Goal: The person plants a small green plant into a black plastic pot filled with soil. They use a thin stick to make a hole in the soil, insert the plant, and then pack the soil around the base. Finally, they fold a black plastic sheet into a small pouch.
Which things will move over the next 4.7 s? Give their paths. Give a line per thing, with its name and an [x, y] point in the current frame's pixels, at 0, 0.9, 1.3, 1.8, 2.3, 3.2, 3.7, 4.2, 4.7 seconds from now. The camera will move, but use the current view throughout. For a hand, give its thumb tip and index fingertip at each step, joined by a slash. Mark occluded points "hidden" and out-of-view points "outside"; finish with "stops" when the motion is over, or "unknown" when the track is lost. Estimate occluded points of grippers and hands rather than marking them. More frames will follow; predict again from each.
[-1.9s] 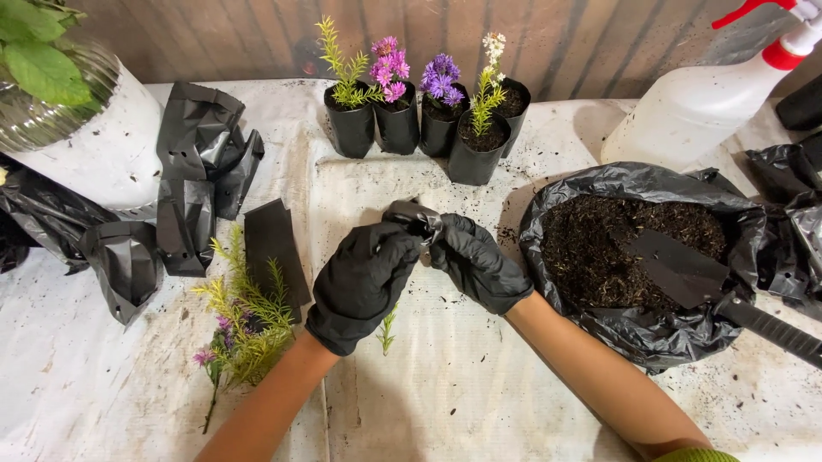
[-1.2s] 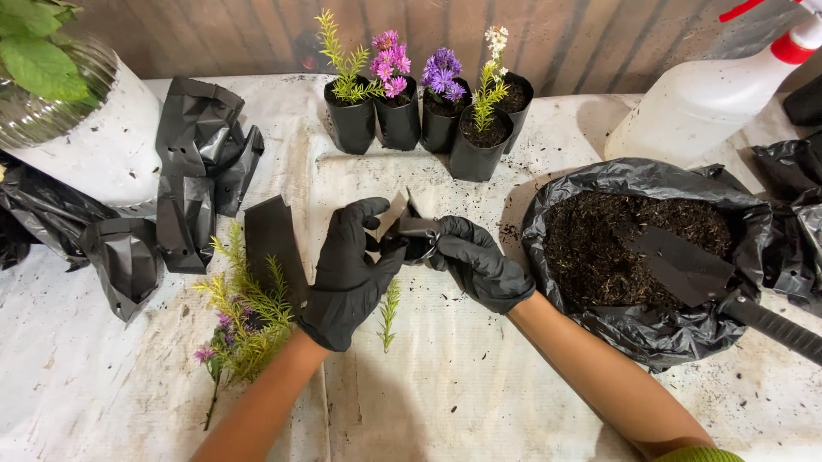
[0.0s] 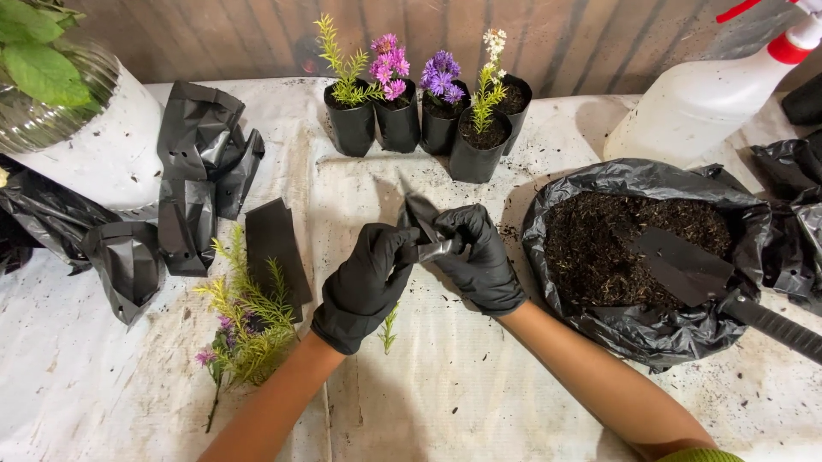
small black plastic planting bag: [421, 227] [419, 217] [411, 214] [409, 210] [410, 216] [418, 226] stops
left hand: [418, 271]/[409, 231] [424, 254]/[399, 241] [411, 256]/[393, 241] [426, 249]/[393, 238] [427, 265]/[409, 242] [422, 256]/[391, 221] [409, 249]/[388, 224] [410, 252]/[395, 234] [399, 247]/[377, 220]
right hand: [428, 251]/[440, 227] [443, 236]/[440, 217] [449, 238]/[449, 209] [444, 252]/[452, 232] [441, 239]/[442, 227] [446, 238]/[447, 232] [445, 232]/[458, 229] [454, 234]/[461, 236] [458, 229]/[462, 231]

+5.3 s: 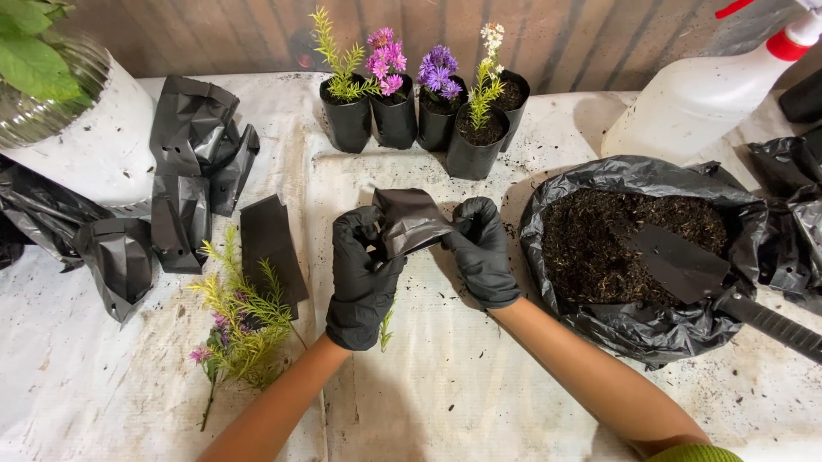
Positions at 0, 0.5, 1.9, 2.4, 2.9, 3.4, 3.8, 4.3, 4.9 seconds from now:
left hand: [403, 246]/[376, 215] [406, 253]/[373, 218] [419, 246]/[389, 213] [412, 246]/[382, 211] [411, 260]/[406, 239] [417, 248]/[393, 225] [413, 257]/[391, 231] [394, 242]/[413, 228] [426, 220]/[418, 218]
right hand: [446, 233]/[450, 223] [436, 226]/[449, 213] [446, 229]/[458, 231] [437, 226]/[456, 217] [433, 232]/[446, 227] [445, 230]/[455, 224] [445, 235]/[444, 237] [435, 244]/[436, 238] [439, 242]/[440, 232]

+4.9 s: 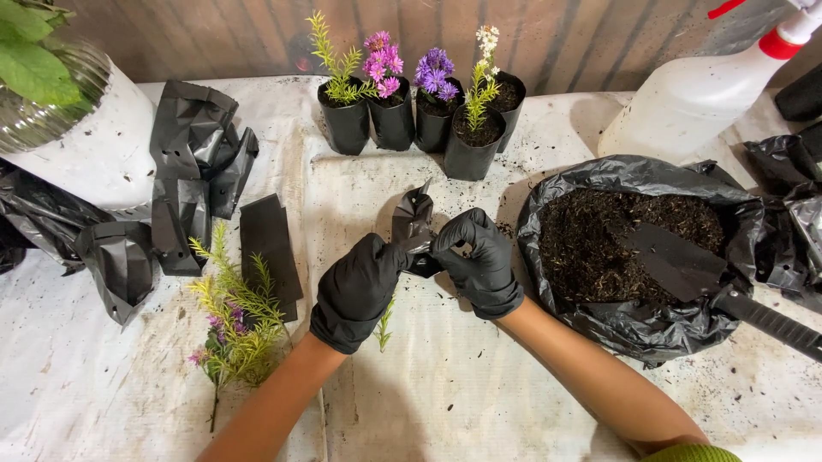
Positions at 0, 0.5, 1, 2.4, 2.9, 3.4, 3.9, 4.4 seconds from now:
small black plastic planting bag: [414, 226] [414, 211] [407, 213] [414, 211] [408, 202] [403, 216] [415, 220] [414, 220]
left hand: [422, 223]/[414, 220] [416, 250]/[388, 235] [416, 257]/[391, 234] [391, 254]/[373, 236] [403, 242]/[363, 220] [425, 259]/[413, 240] [400, 242]/[388, 238] [401, 239]/[395, 231]
right hand: [434, 244]/[434, 234] [451, 221]/[454, 222] [445, 223]/[457, 232] [447, 227]/[462, 238] [438, 226]/[461, 229] [430, 234]/[441, 241] [441, 227]/[445, 237] [433, 236]/[434, 243]

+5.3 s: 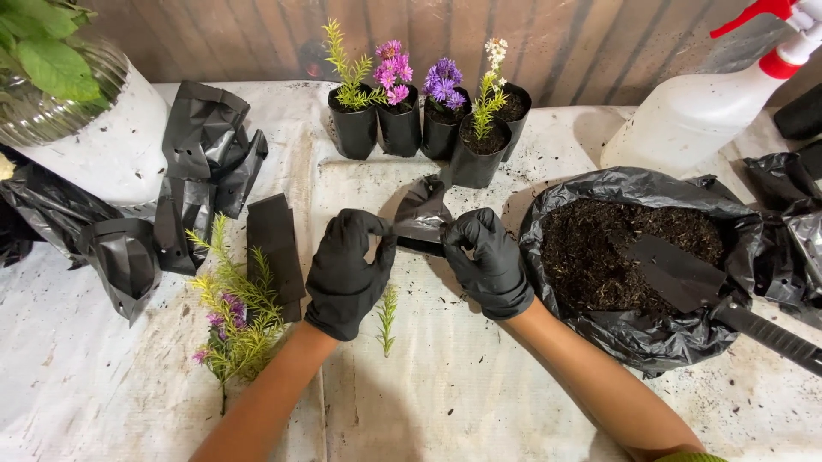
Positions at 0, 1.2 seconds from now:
left hand: [394, 236]/[379, 218] [418, 241]/[401, 239]

